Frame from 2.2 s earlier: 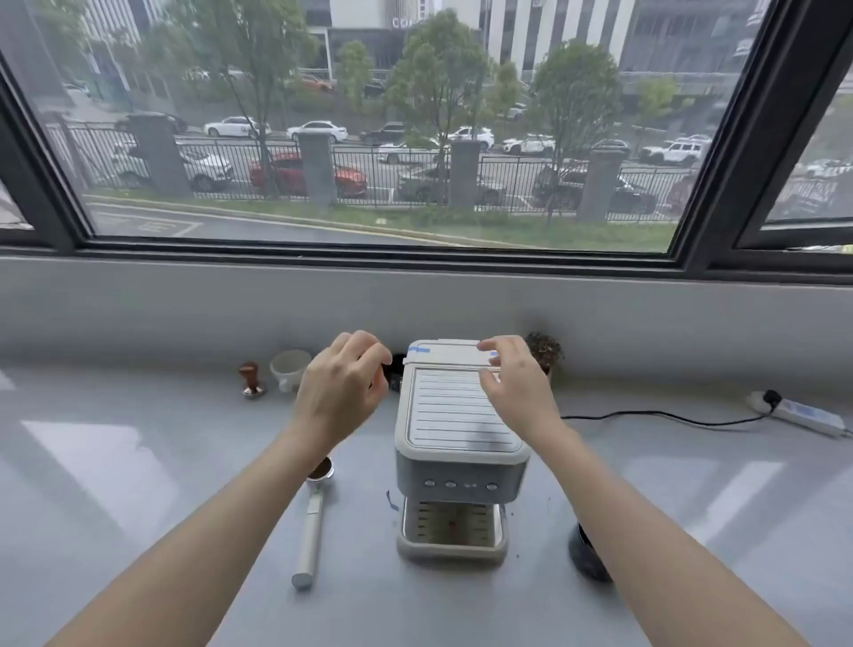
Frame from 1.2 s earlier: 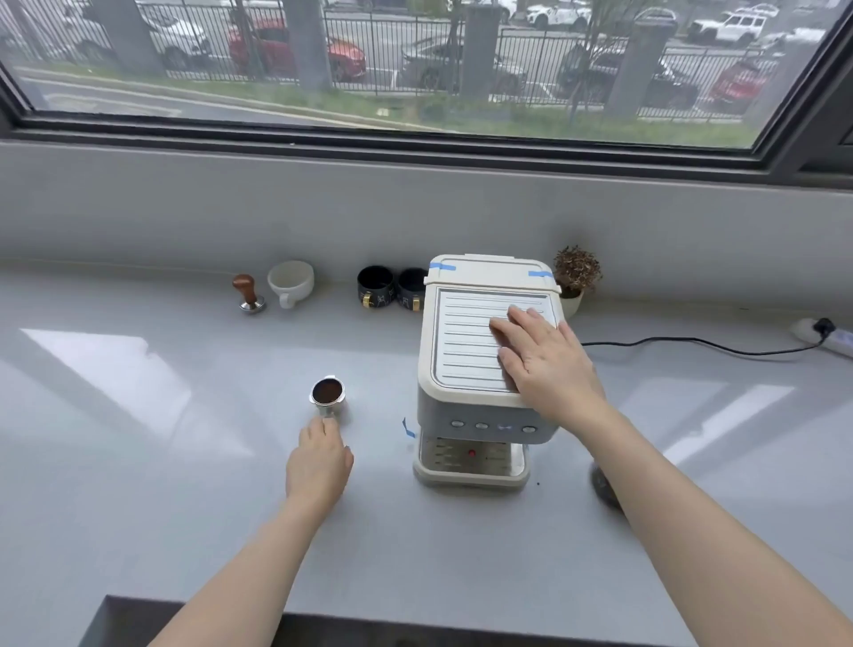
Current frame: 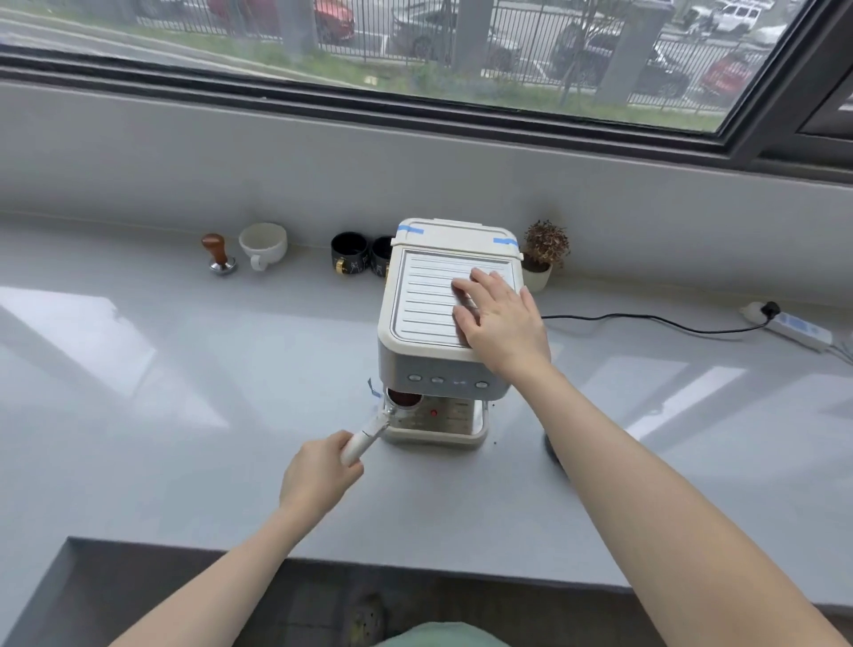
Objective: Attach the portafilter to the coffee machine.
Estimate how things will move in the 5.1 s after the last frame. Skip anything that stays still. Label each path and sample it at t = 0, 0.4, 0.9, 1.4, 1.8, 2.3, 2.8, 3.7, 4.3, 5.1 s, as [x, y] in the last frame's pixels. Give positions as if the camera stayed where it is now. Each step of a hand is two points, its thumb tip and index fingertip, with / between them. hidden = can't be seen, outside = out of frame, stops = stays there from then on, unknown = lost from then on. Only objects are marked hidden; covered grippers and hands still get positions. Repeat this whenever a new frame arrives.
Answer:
portafilter with cream handle: [369, 434] [387, 424] [394, 416] [387, 403] [404, 413] [383, 394] [382, 398] [382, 396] [376, 388] [411, 413]
left hand: [348, 463]/[347, 462] [369, 446]/[372, 448] [378, 440]/[385, 438] [375, 419]/[390, 413] [390, 435]/[402, 432] [367, 414]/[380, 412] [372, 416]/[385, 414] [372, 415]/[381, 411] [369, 406]/[380, 404] [404, 437]/[414, 418]

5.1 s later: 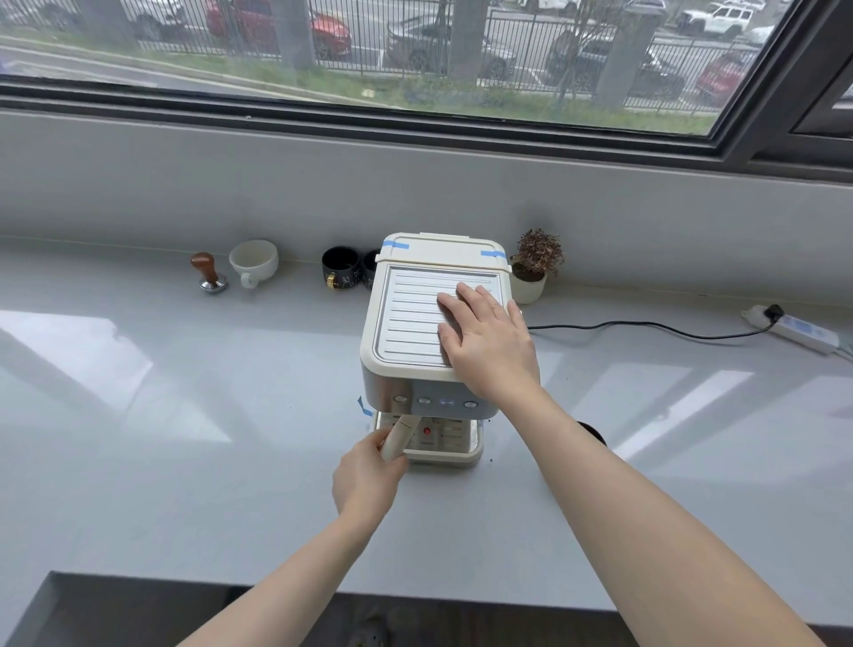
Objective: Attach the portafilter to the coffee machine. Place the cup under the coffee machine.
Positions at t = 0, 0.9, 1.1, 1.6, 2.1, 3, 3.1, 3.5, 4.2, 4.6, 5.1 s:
portafilter with cream handle: [399, 435] [412, 439] [414, 442] [423, 444] [427, 440] [425, 440] [425, 440] [425, 425] [424, 451] stops
black cup with gold handle: [590, 435] [590, 435] [590, 435] [590, 435] [590, 435] [590, 435] [590, 435] [590, 435] [590, 435] [611, 442] [584, 438]
left hand: [393, 460]/[403, 439] [423, 462]/[414, 467] [426, 461]/[419, 468] [436, 461]/[435, 472] [434, 458]/[438, 472] [435, 461]/[433, 470] [434, 459]/[432, 466] [441, 466]/[440, 430] [565, 474]/[550, 431] [584, 480]/[570, 429] [575, 478]/[554, 425]
right hand: [446, 322]/[443, 293] [444, 324]/[443, 295] [445, 322]/[444, 293] [450, 324]/[446, 293] [450, 323]/[447, 292] [453, 323]/[452, 294] [459, 323]/[456, 298] [494, 357]/[477, 333] [606, 478]/[611, 470] [596, 486]/[597, 489] [597, 475]/[585, 472]

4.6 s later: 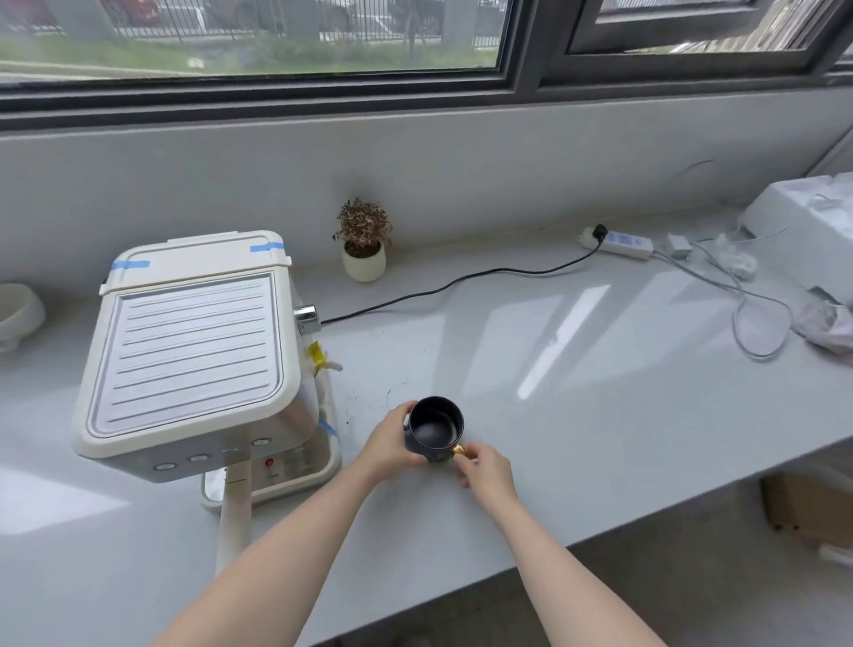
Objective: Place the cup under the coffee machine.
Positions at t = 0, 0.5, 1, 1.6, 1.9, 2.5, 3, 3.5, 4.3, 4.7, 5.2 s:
black cup with gold handle: [435, 428] [410, 431] [336, 470] [274, 484] [260, 479] [258, 471] [260, 469] [250, 472] stops
left hand: [436, 463]/[422, 409] [427, 464]/[400, 414] [372, 494]/[322, 445] [298, 511]/[264, 475] [264, 510]/[238, 466] [239, 490]/[231, 469] [243, 480]/[219, 481] [210, 493]/[121, 414] [184, 478]/[81, 409] stops
right hand: [458, 459]/[455, 464] [451, 452]/[440, 452] [391, 471]/[381, 476] [324, 480]/[317, 490] [305, 472]/[298, 483] [292, 448]/[281, 445] [284, 441]/[295, 440] [315, 435]/[306, 424] [220, 459]/[296, 352] stops

